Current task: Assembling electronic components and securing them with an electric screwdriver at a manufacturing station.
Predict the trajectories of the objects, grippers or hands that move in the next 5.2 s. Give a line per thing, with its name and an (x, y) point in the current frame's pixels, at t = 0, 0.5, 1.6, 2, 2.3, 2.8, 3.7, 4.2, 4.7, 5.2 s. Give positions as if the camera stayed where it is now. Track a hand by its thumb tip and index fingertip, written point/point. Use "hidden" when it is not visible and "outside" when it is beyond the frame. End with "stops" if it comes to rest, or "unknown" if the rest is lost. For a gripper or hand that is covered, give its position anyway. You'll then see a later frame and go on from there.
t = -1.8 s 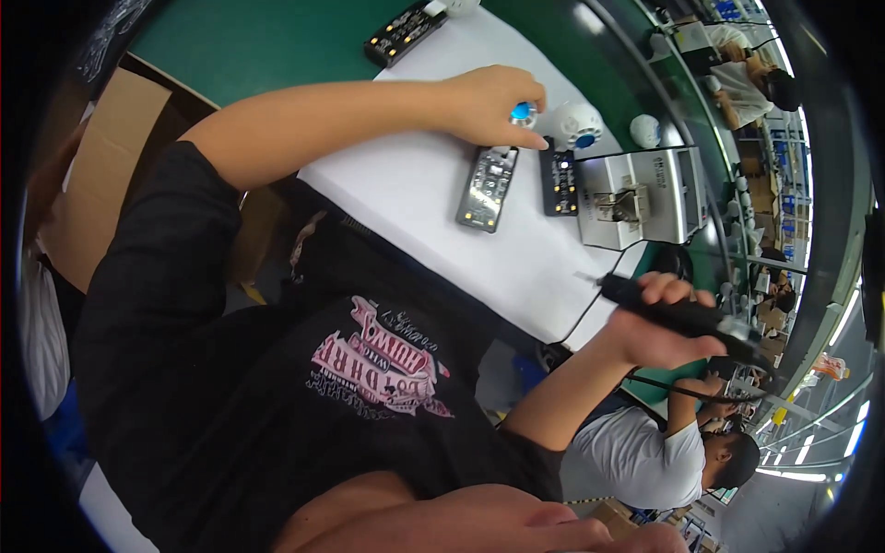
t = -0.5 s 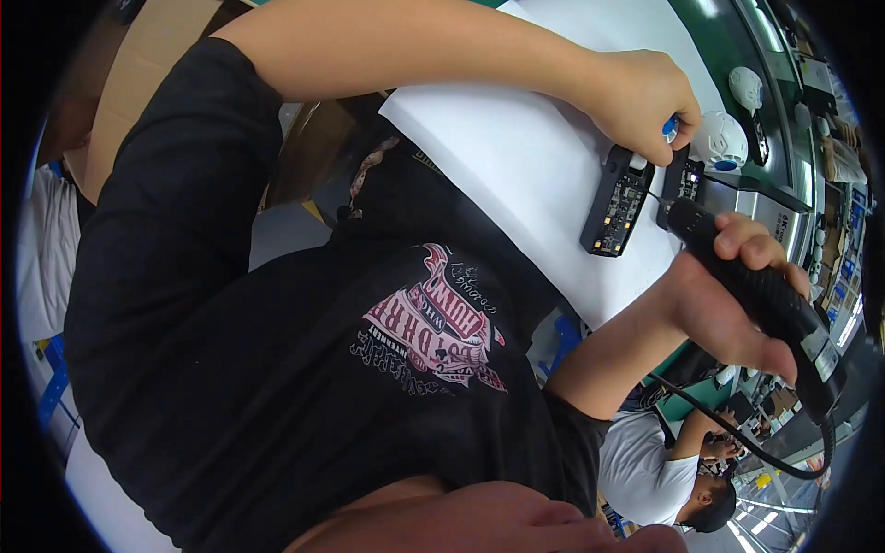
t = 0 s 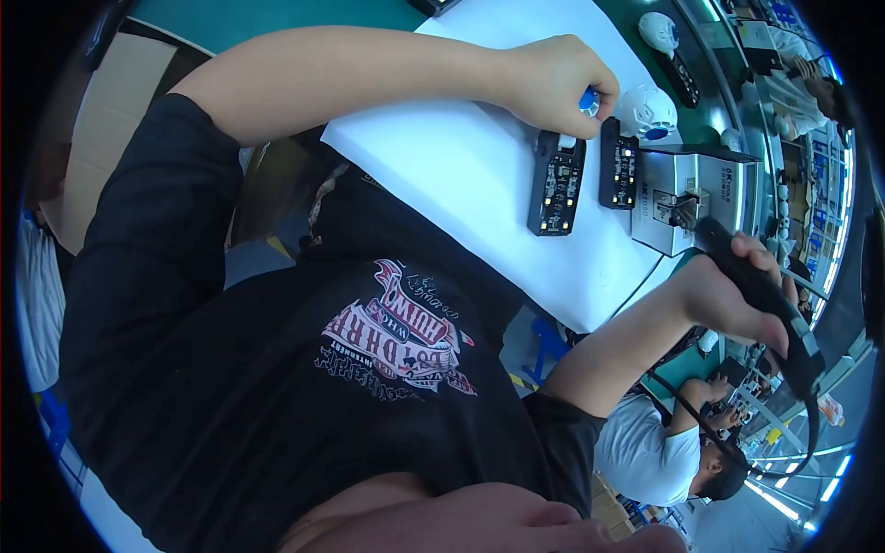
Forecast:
black electric screwdriver: (758, 297) (712, 277) (761, 282) (696, 309) (702, 310) (754, 282) (694, 288) (764, 282) (682, 294) (677, 305)
white camera head with black circuit base: (564, 159) (563, 158) (566, 153) (567, 146) stops
left hand: (585, 124)/(590, 113) (590, 124)/(596, 114) (587, 115)/(588, 104) (591, 109)/(590, 94) stops
right hand: (781, 362)/(785, 265) (747, 385)/(780, 248) (785, 348)/(791, 258) (720, 402)/(743, 281) (722, 400)/(746, 284) (789, 352)/(777, 253) (729, 369)/(730, 254) (793, 346)/(786, 251) (715, 388)/(734, 264) (697, 398)/(717, 264)

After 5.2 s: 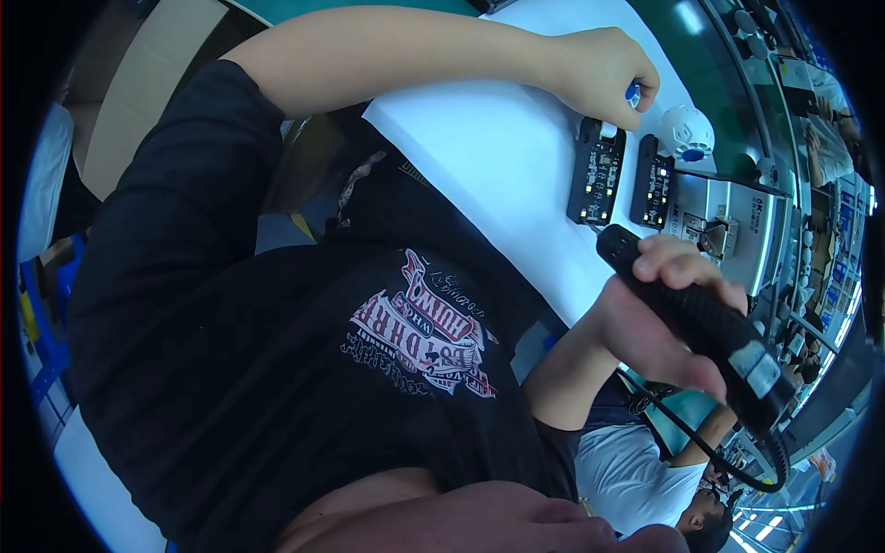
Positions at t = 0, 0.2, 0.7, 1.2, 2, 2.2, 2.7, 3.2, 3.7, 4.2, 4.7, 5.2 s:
black electric screwdriver: (698, 321) (722, 310) (694, 353) (679, 360) (690, 366) (675, 384) (681, 387) (686, 376) (697, 324) (731, 338) (766, 400) (776, 330)
white camera head with black circuit base: (603, 149) (599, 133) outside outside outside outside outside hidden hidden hidden hidden hidden
white camera head with black circuit base: (731, 101) (731, 101) (731, 101) hidden outside (582, 3) stops
white camera head with black circuit base: hidden hidden (791, 160) (791, 160) (791, 160) (791, 160) (714, 53) (619, 136) (586, 161) (585, 167) (602, 192) (596, 208)
left hand: (626, 122)/(626, 109) (619, 108)/(622, 95) outside unknown
right hand: (710, 419)/(742, 281) (757, 389)/(780, 298) (704, 395)/(723, 330) (686, 399)/(711, 340) (691, 398)/(715, 336) (663, 412)/(703, 349) (658, 425)/(704, 353) (678, 420)/(711, 354) (704, 402)/(735, 311) (740, 422)/(775, 333) (745, 488)/(802, 409) (775, 405)/(811, 315)

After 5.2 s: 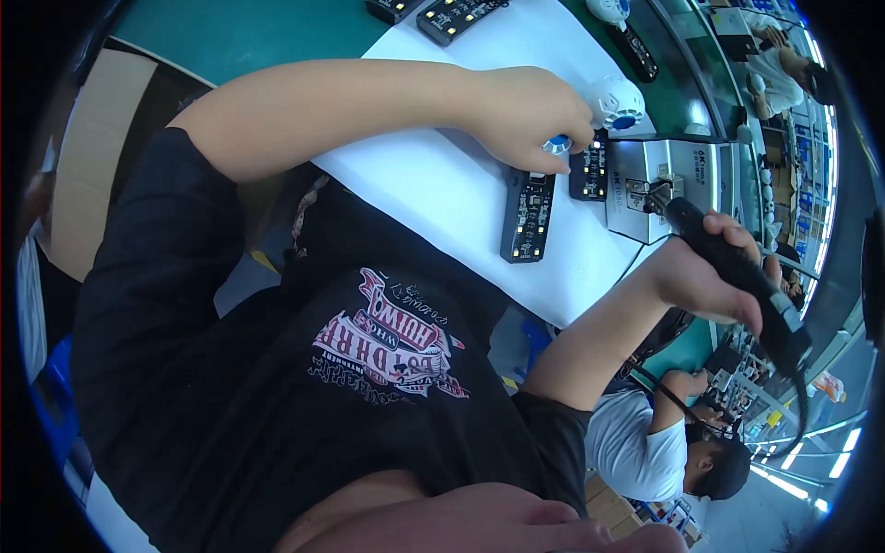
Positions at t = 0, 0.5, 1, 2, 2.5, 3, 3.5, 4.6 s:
black electric screwdriver: (740, 276) (686, 264) (686, 260) (730, 259) (683, 254) (682, 239) (746, 252) (670, 219)
left hand: (554, 168)/(563, 146) (559, 156)/(557, 147) (564, 154)/(562, 148) (553, 149)/(553, 145) (558, 151)/(555, 145) (560, 149)/(559, 145) (553, 144)/(552, 140) (555, 143)/(556, 139)
right hand: (752, 349)/(775, 255) (733, 358)/(737, 224) (731, 356)/(730, 220) (771, 338)/(762, 231) (726, 347)/(722, 212) (730, 321)/(717, 195) (780, 303)/(775, 224) (735, 300)/(694, 165)

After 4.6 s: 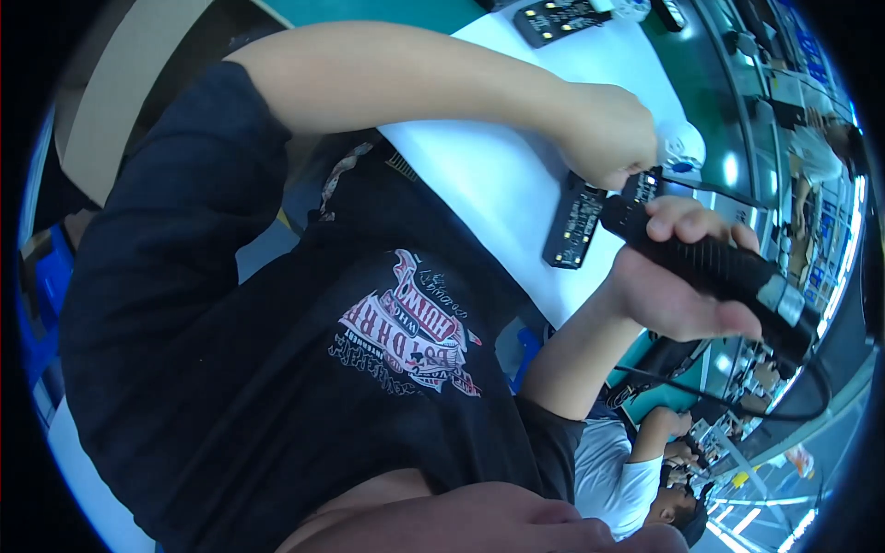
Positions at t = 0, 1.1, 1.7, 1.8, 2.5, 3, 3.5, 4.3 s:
black electric screwdriver: (712, 272) (693, 346) (704, 331) (729, 354) (710, 332) (691, 337) (687, 339) (636, 306)
white camera head with black circuit base: (584, 202) (591, 189) (587, 184) (591, 187) (597, 186) (592, 187) (596, 189) (665, 58)
left hand: (613, 170)/(613, 166) (615, 155)/(619, 149) (615, 150)/(616, 145) (615, 152)/(616, 145) (619, 156)/(620, 150) (616, 155)/(618, 151) (619, 157)/(619, 150) (675, 27)/(672, 22)
right hand: (750, 359)/(746, 230) (703, 434)/(737, 322) (722, 412)/(740, 304) (737, 420)/(766, 322) (732, 418)/(749, 305) (713, 417)/(732, 300) (697, 425)/(719, 307) (672, 319)/(657, 292)

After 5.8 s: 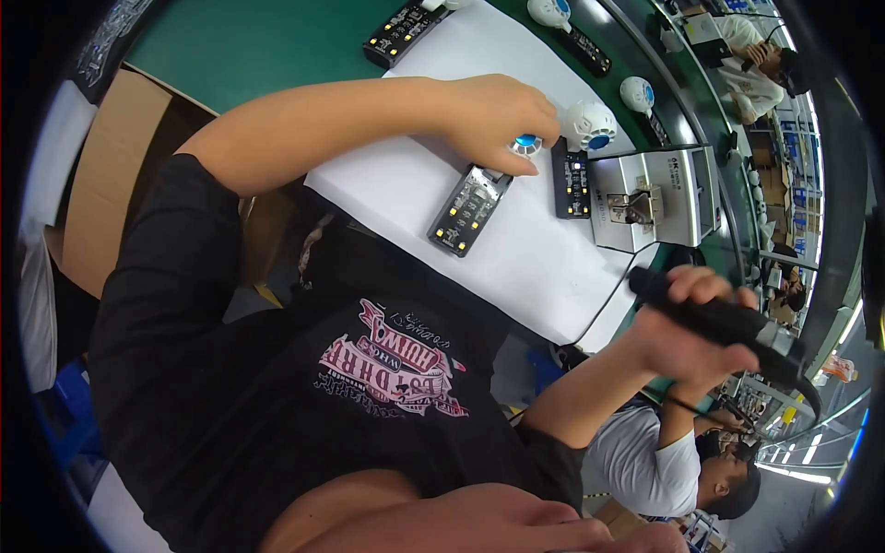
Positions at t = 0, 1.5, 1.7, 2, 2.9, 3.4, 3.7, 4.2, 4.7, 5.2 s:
black electric screwdriver: (719, 318) (641, 244) (645, 223) (649, 204) (679, 261) (646, 243) (644, 240) (735, 288) (701, 275) (655, 287)
white camera head with black circuit base: (484, 189) (498, 190) (499, 186) (499, 186) (511, 195) (513, 198) (511, 198) (518, 199) (516, 177) (515, 178)
left hand: (531, 174)/(537, 144) (530, 153)/(531, 142) (535, 152)/(537, 143) (537, 151)/(538, 143) (548, 179)/(551, 161) (546, 176)/(544, 162) (544, 170)/(543, 162) (536, 165)/(535, 158) (536, 143)/(533, 138) (538, 142)/(534, 136)
right hand: (753, 367)/(741, 273) (698, 330)/(686, 193) (710, 302)/(679, 165) (708, 275)/(671, 158) (735, 336)/(719, 214) (704, 320)/(685, 179) (698, 319)/(677, 179) (759, 338)/(759, 244) (741, 338)/(727, 241) (697, 357)/(685, 249)

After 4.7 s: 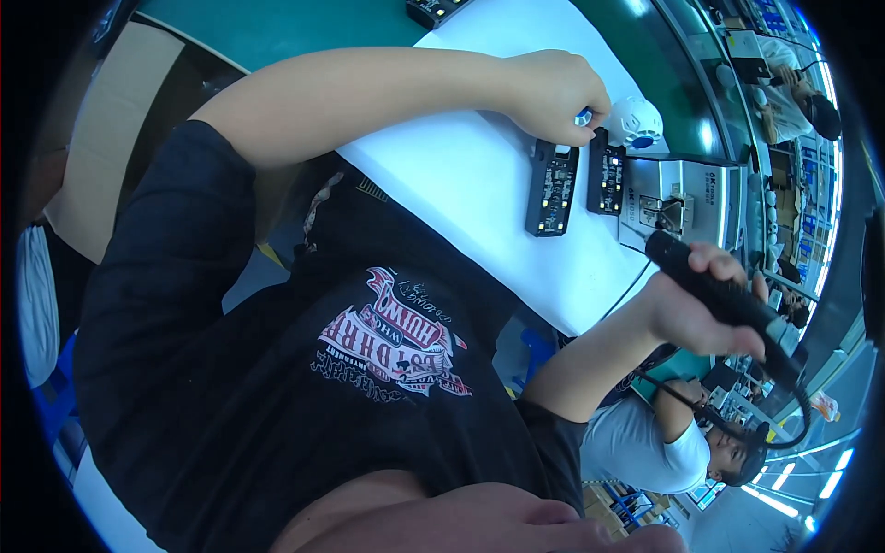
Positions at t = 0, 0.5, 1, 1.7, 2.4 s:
black electric screwdriver: (726, 301) (683, 306) (681, 290) (726, 281) (662, 317)
right hand: (752, 372)/(756, 274) (709, 382)/(719, 275) (714, 364)/(716, 263) (760, 351)/(751, 249) (689, 400)/(703, 275)

